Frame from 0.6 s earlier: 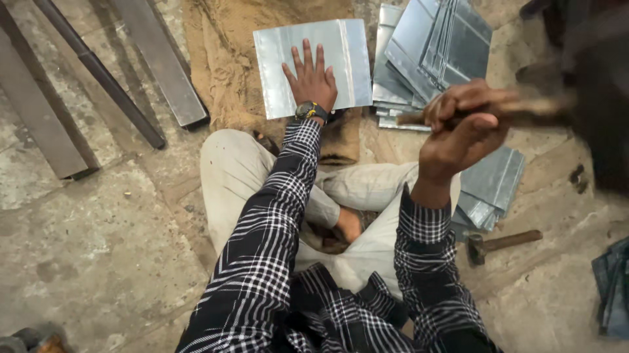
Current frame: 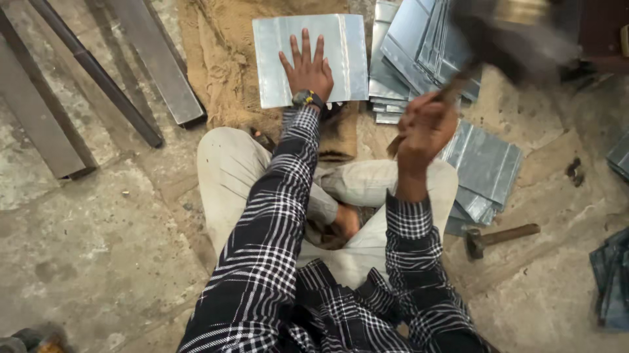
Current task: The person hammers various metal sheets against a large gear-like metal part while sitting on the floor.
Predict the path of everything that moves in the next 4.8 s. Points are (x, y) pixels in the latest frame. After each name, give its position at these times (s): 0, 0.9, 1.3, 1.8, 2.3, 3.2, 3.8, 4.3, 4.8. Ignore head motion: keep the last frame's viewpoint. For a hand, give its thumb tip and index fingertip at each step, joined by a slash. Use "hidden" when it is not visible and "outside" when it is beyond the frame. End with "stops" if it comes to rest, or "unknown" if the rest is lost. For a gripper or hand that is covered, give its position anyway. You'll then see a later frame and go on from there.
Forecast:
large wooden-handled hammer: (486, 54) (451, 104) (433, 59) (385, 69) (361, 86) (432, 74) (406, 85) (410, 69) (399, 61)
galvanized metal sheet: (311, 60) (312, 54) (312, 54) (311, 53) (311, 52) (313, 40) (312, 39) (310, 49) (309, 55)
left hand: (327, 55)/(322, 24) (327, 50)/(320, 21) (326, 48)/(319, 19) (325, 47)/(317, 17) (325, 46)/(317, 16) (325, 30)/outside (325, 29)/outside (323, 41)/(312, 14) (322, 48)/(311, 19)
right hand: (423, 103)/(408, 106) (398, 114)/(393, 119) (394, 112)/(386, 117) (379, 115)/(375, 125) (375, 119)/(375, 128) (391, 125)/(381, 128) (382, 124)/(376, 133) (381, 119)/(377, 128) (377, 112)/(373, 126)

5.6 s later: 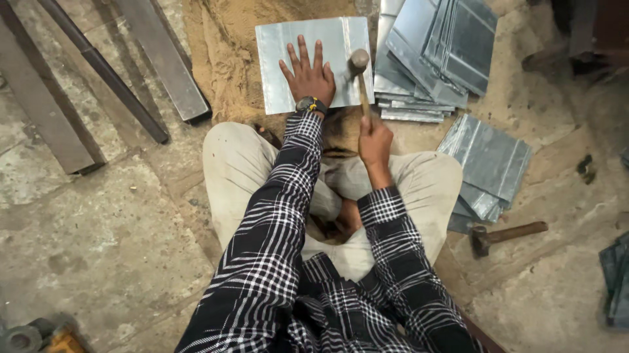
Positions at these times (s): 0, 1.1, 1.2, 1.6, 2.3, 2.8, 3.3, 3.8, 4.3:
large wooden-handled hammer: (362, 78) (457, 74) (385, 69) (427, 61) (429, 72) (466, 48) (446, 21) (420, 44) (408, 53)
galvanized metal sheet: (314, 65) (316, 78) (316, 78) (316, 78) (316, 88) stops
right hand: (376, 106)/(376, 112) (405, 120)/(397, 121) (386, 114)/(382, 120) (391, 113)/(381, 120) (400, 114)/(391, 119) (409, 107)/(395, 107) (392, 98)/(383, 98) (382, 102)/(379, 111) (383, 111)/(376, 120)

